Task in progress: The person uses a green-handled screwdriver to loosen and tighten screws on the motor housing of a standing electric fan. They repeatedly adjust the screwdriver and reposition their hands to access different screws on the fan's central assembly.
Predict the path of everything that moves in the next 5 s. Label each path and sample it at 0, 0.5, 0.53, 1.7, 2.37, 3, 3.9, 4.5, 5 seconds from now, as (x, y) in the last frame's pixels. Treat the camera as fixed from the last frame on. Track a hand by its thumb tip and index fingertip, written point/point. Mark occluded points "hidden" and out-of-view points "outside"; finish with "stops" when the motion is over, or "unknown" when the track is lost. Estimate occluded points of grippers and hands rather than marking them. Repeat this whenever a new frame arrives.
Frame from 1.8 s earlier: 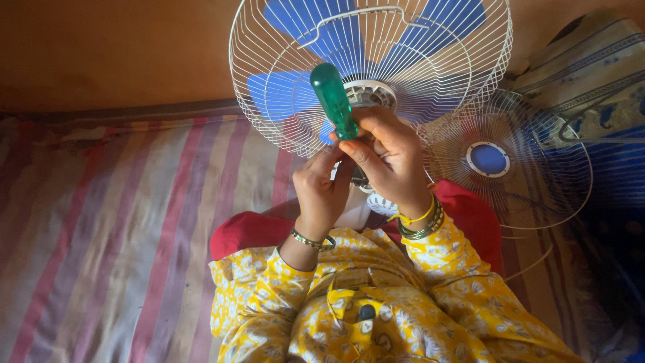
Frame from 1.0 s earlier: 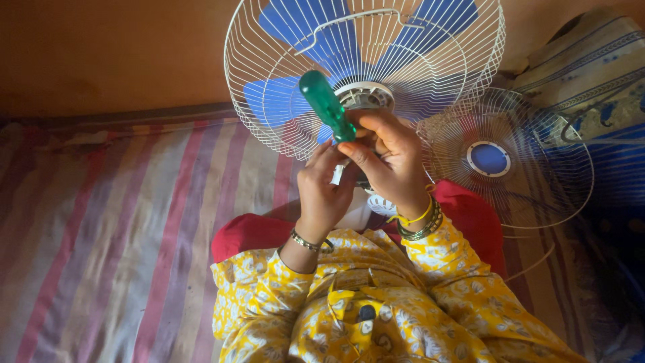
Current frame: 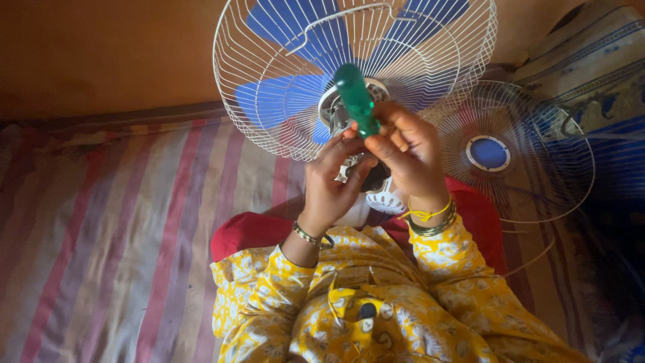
green-handled screwdriver: (359, 104) (379, 105) (380, 105) (422, 103) (437, 93) (416, 118) (386, 143) (375, 144) (376, 145)
black gearbox with white knob: (367, 175) (361, 177) (361, 177) (353, 183) (333, 173) (354, 176) (351, 171) (348, 176) (348, 177)
left hand: (370, 161)/(363, 143) (362, 158)/(359, 147) (362, 159)/(360, 148) (348, 195)/(355, 190) (316, 181)/(338, 178) (352, 188)/(341, 169) (368, 186)/(357, 157) (369, 180)/(363, 157) (369, 181)/(363, 164)
right hand: (371, 140)/(366, 112) (391, 140)/(373, 112) (390, 142)/(373, 113) (419, 138)/(402, 108) (426, 132)/(417, 104) (404, 155)/(399, 123) (379, 171)/(372, 152) (373, 170)/(368, 159) (371, 171)/(365, 159)

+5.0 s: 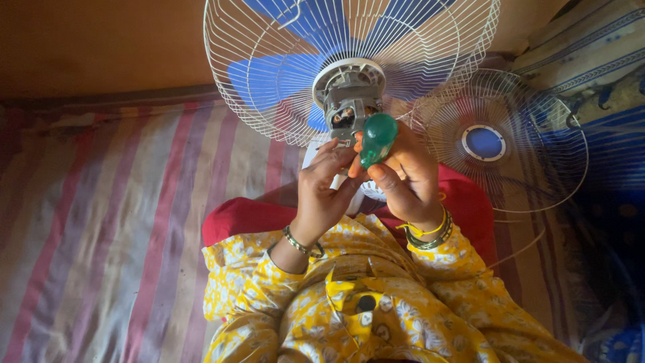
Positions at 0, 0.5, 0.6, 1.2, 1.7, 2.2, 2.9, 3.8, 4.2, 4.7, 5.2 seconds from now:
green-handled screwdriver: (377, 140) (371, 142) (377, 143) (368, 150) (384, 146) (379, 143) (393, 151) (381, 156) (385, 155) (381, 159) (389, 147)
left hand: (367, 175)/(361, 158) (372, 178)/(365, 152) (375, 178)/(368, 154) (373, 176)/(374, 167) (376, 178)/(364, 170) (377, 179)/(380, 170) (380, 182)/(386, 169) (374, 190)/(385, 175) (376, 190)/(382, 180) (380, 183)/(386, 174) (381, 182)/(382, 171)
right hand: (371, 169)/(364, 155) (372, 171)/(367, 151) (374, 176)/(373, 149) (363, 182)/(370, 149) (378, 174)/(380, 147) (377, 172)/(374, 147) (383, 176)/(378, 159) (371, 183)/(373, 165) (370, 174)/(379, 156) (363, 181)/(371, 165) (393, 173)/(379, 156)

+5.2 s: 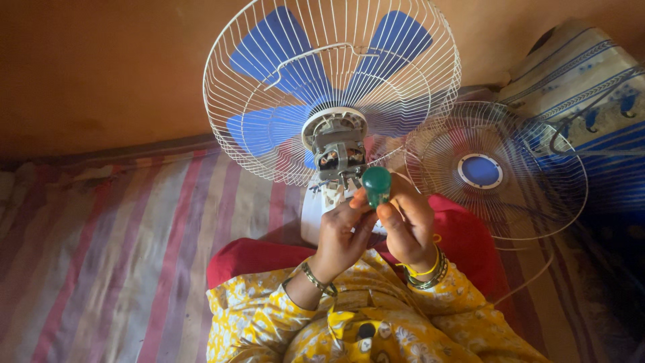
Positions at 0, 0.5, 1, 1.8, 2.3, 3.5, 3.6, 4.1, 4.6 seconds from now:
green-handled screwdriver: (376, 187) (379, 171) (409, 173) (391, 180) (391, 172) (348, 175) (348, 175) (360, 166) (403, 139)
black gearbox with white knob: hidden (361, 212) (357, 208) (346, 198) (348, 199) (358, 201) (359, 201) (354, 191) (350, 190)
left hand: (375, 217)/(375, 206) (366, 214)/(367, 204) (353, 203)/(360, 194) (354, 209)/(343, 181) (333, 207)/(334, 188) (336, 196)/(345, 177) (337, 195)/(345, 178) (332, 193)/(344, 177) (331, 194)/(336, 186)
right hand: (381, 211)/(368, 195) (370, 201)/(369, 184) (390, 195)/(391, 167) (376, 203)/(375, 174) (378, 198)/(375, 170) (341, 195)/(342, 188) (340, 196)/(345, 188) (351, 186)/(351, 167) (404, 162)/(379, 140)

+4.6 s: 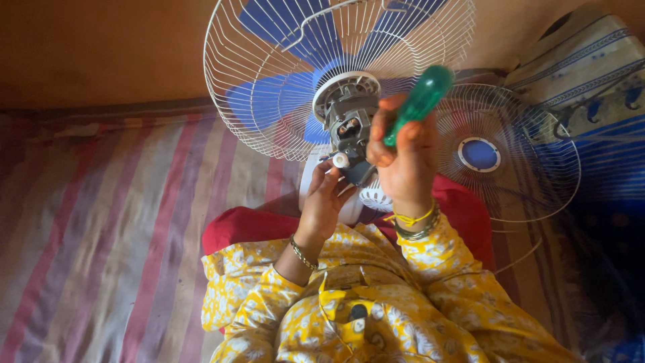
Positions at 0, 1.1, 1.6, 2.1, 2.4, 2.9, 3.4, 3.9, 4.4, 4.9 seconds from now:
green-handled screwdriver: (416, 107) (325, 193) (394, 161) (396, 179) (401, 185) (385, 170) (406, 175) (413, 164) (396, 160) (392, 165)
black gearbox with white knob: (352, 166) hidden (363, 171) (367, 188) hidden hidden hidden (367, 184) (358, 182) (356, 184)
left hand: (332, 169)/(337, 162) (307, 166)/(297, 151) (323, 179)/(321, 170) (379, 195)/(381, 186) (382, 191)/(377, 188) (383, 189)/(386, 177) (388, 191)/(388, 180) (368, 193)/(382, 179) (377, 189)/(377, 174) (378, 187)/(372, 181)
right hand: (416, 130)/(390, 108) (328, 216)/(320, 181) (375, 189)/(381, 161) (386, 196)/(376, 173) (376, 201)/(380, 174) (388, 182)/(377, 165) (383, 190)/(388, 164) (407, 181)/(396, 152) (386, 186)/(382, 159) (375, 188)/(383, 161)

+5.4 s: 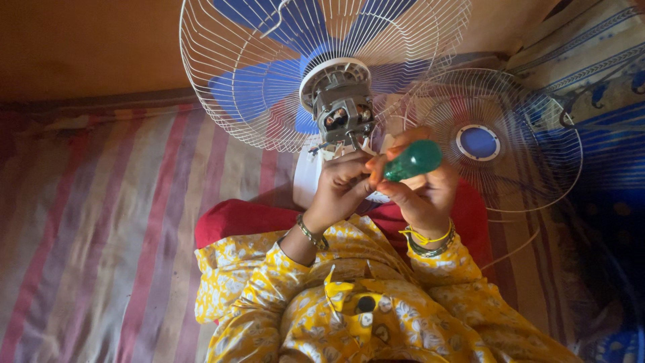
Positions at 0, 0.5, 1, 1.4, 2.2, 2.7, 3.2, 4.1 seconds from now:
green-handled screwdriver: (410, 162) (400, 165) (393, 162) (397, 162) (404, 164) (404, 167) (416, 157) (408, 150)
black gearbox with white knob: hidden hidden hidden hidden hidden hidden (358, 176) (353, 156)
left hand: (380, 181)/(377, 175) (379, 181)/(376, 178) (379, 183)/(379, 175) (381, 183)/(381, 176) (376, 181)/(377, 172) (378, 182)/(380, 176) (376, 179)/(375, 163) (348, 165)/(335, 138)
right hand: (381, 187)/(392, 162) (375, 186)/(385, 161) (374, 189)/(384, 164) (381, 193)/(389, 162) (376, 185)/(385, 157) (382, 190)/(387, 158) (396, 177)/(399, 154) (390, 173)/(393, 141)

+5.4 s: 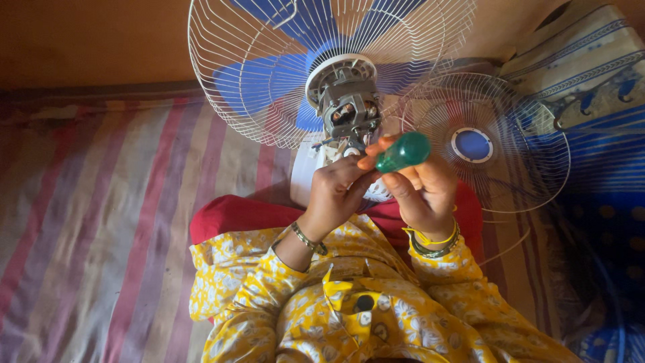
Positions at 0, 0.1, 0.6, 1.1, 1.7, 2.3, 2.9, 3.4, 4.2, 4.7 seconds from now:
green-handled screwdriver: (401, 153) (403, 161) (398, 157) (391, 155) (394, 162) (397, 157) (423, 139) (448, 130) (458, 137) (446, 157)
black gearbox with white knob: (357, 154) (357, 154) (357, 153) (356, 153) (357, 154) (359, 157) (362, 161) (374, 165) (393, 169) (389, 164)
left hand: (376, 177)/(375, 169) (374, 179)/(375, 170) (374, 177)/(374, 168) (373, 178)/(375, 169) (372, 179)/(373, 168) (376, 176)/(374, 165) (318, 150)/(322, 143) (353, 167)/(351, 146) (383, 192)/(374, 159) (385, 183)/(373, 157)
right hand: (385, 173)/(387, 144) (379, 184)/(384, 152) (380, 179)/(383, 148) (381, 177)/(381, 150) (372, 187)/(379, 153) (385, 175)/(389, 148) (403, 165)/(407, 130) (426, 153)/(434, 122) (427, 161)/(440, 132) (411, 171)/(428, 153)

